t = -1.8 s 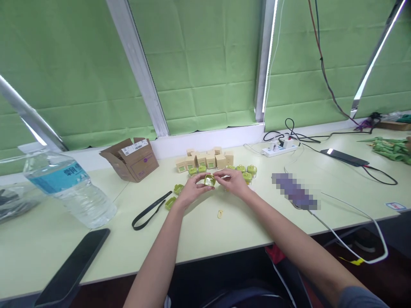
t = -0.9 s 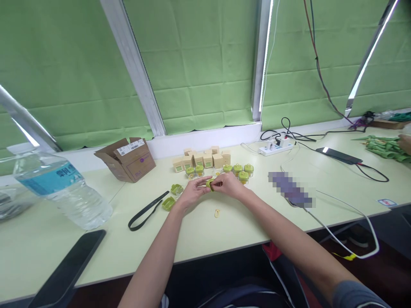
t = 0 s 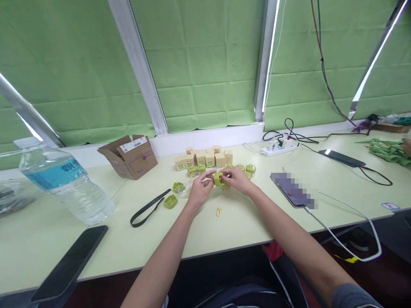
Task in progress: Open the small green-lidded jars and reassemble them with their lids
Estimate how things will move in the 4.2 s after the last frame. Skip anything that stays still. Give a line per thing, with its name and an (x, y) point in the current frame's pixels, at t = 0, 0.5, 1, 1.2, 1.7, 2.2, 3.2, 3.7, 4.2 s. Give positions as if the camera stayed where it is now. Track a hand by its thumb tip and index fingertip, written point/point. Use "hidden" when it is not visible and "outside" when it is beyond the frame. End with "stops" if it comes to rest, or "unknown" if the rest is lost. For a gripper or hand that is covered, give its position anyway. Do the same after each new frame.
small green-lidded jar: (218, 179) (223, 177) (245, 177) stops
green jar lid: hidden hidden (195, 176) (209, 187) (212, 191) (198, 180) (204, 183) (205, 183) (208, 186)
white jar insert: hidden hidden (248, 188) (247, 189) (228, 175) (217, 174) (211, 182) (212, 182) (211, 186)
left hand: (216, 179)/(216, 171) (218, 181)/(218, 171) (200, 177)/(196, 169) (213, 190)/(213, 183) (217, 196)/(217, 189) (197, 178)/(195, 174) (209, 187)/(204, 177) (209, 186)/(206, 176) (209, 187)/(209, 179)
right hand: (221, 177)/(216, 180) (222, 176)/(221, 179) (242, 175)/(247, 181) (249, 188)/(254, 190) (228, 179)/(230, 179) (217, 176)/(217, 169) (211, 185)/(212, 180) (213, 184)/(213, 180) (210, 190)/(209, 185)

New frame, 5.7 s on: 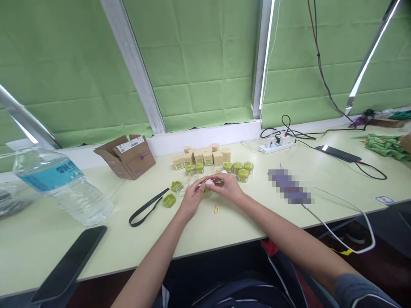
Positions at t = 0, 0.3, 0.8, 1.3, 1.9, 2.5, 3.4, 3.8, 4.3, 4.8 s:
green jar lid: (207, 187) (206, 187) (202, 186) (200, 185) (198, 188) (197, 183) (201, 181) (200, 182) (201, 181) (205, 183)
clear jar body: hidden hidden hidden hidden hidden (209, 167) (211, 183) (211, 183) (210, 184) (208, 187)
left hand: (206, 183)/(209, 178) (206, 183)/(207, 178) (202, 181)/(204, 176) (199, 180)/(201, 175) (197, 179)/(202, 180) (200, 180)/(200, 176) (205, 183)/(203, 176) (204, 183)/(203, 176) (204, 183)/(203, 176) (208, 187)/(206, 179)
right hand: (208, 186)/(206, 179) (207, 185)/(207, 178) (209, 184)/(204, 179) (214, 175)/(209, 179) (217, 170)/(217, 165) (210, 171)/(208, 162) (208, 188)/(204, 178) (209, 186)/(204, 178) (208, 187)/(204, 179) (205, 194)/(204, 179)

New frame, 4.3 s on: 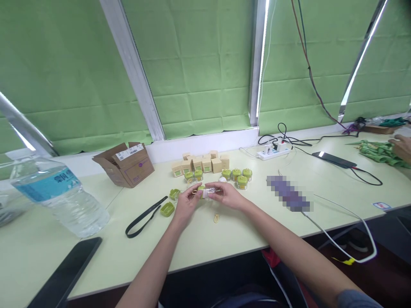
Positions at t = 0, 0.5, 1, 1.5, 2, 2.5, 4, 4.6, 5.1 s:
white jar insert: (205, 193) (209, 193) hidden hidden hidden hidden (201, 182) stops
clear jar body: (209, 192) (208, 194) (206, 193) (204, 191) (204, 191) (204, 191) (201, 183) stops
green jar lid: (168, 209) (168, 209) (168, 209) (168, 209) (168, 209) (170, 208) (189, 212) stops
left hand: (204, 191)/(202, 184) (208, 195)/(206, 186) (205, 187)/(205, 181) (201, 180)/(205, 177) (175, 189)/(180, 187) (176, 208)/(175, 203) (196, 180)/(197, 176) (193, 179)/(199, 175) (193, 179)/(196, 178)
right hand: (208, 195)/(204, 186) (205, 202)/(204, 187) (231, 177)/(228, 179) (225, 177)/(219, 174) (223, 179)/(220, 175) (223, 188)/(221, 184) (217, 179)/(216, 183) (210, 198)/(215, 187) (212, 191)/(219, 188)

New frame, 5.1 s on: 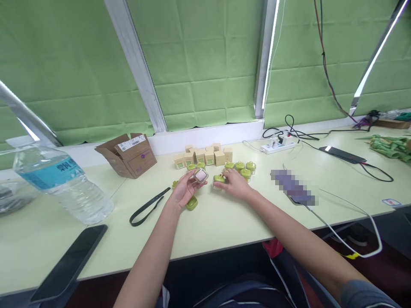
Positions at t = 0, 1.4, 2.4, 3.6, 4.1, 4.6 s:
green jar lid: (200, 176) (204, 180) (203, 178) (206, 174) (209, 177) (201, 168)
clear jar body: (201, 175) (205, 185) (208, 178) (202, 176) (205, 179) (202, 174)
small green-lidded jar: (219, 180) (217, 188) (219, 191) stops
left hand: (195, 171)/(198, 170) (210, 188)/(210, 175) (203, 178)/(206, 169) (199, 176)/(203, 167) (201, 177)/(206, 168) (199, 172)/(199, 166)
right hand: (214, 183)/(221, 180) (214, 196)/(217, 183) (213, 181)/(214, 174) (216, 180)/(213, 170) (213, 182)/(211, 171) (215, 179)/(213, 173)

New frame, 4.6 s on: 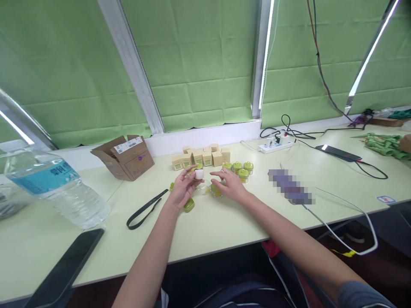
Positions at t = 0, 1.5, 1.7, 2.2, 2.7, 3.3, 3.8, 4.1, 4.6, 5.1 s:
green jar lid: (198, 169) (209, 182) (210, 174) stops
clear jar body: (199, 175) hidden hidden (209, 181) stops
small green-lidded jar: (237, 167) (237, 167) (237, 167) (237, 167) (236, 166) (213, 170) (210, 175) (211, 175) (217, 173) (213, 175)
left hand: (196, 174)/(196, 167) (209, 186)/(213, 184) (212, 179)/(214, 176) (195, 177)/(198, 178) (199, 179)/(201, 179) (217, 184)/(210, 165) (205, 184)/(210, 171) (204, 181)/(212, 170) (195, 181)/(199, 170) (206, 183)/(205, 175)
right hand: (212, 180)/(210, 174) (215, 196)/(215, 184) (229, 163)/(226, 167) (240, 168)/(244, 176) (235, 173)/(239, 165) (217, 175)/(213, 171) (208, 181)/(215, 184) (209, 180)/(220, 181) (215, 177)/(223, 179) (213, 174)/(220, 181)

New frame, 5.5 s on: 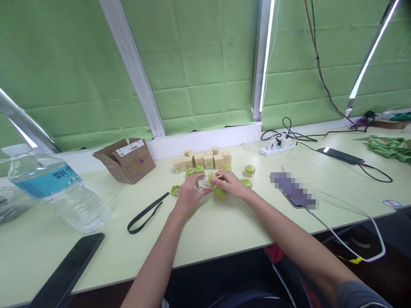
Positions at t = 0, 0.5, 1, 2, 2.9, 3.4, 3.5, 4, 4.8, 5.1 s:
small green-lidded jar: (211, 180) (206, 182) (211, 174) (215, 170) stops
green jar lid: (189, 209) (189, 209) (189, 209) (189, 209) (193, 192) (206, 182) (207, 184) stops
clear jar body: (202, 182) (203, 186) (201, 172) hidden hidden hidden hidden hidden hidden hidden
left hand: (212, 190)/(205, 176) (213, 187)/(209, 176) (214, 178)/(205, 164) (193, 185)/(197, 184) (200, 199)/(194, 189) (211, 188)/(206, 177) (212, 189)/(208, 179) stops
right hand: (212, 180)/(217, 184) (207, 184)/(210, 187) (211, 185)/(211, 172) (219, 170)/(221, 169) (206, 196)/(201, 196) (211, 185)/(209, 182) (211, 185)/(209, 183) (212, 185)/(209, 183) (212, 187)/(212, 190) (211, 187)/(209, 187)

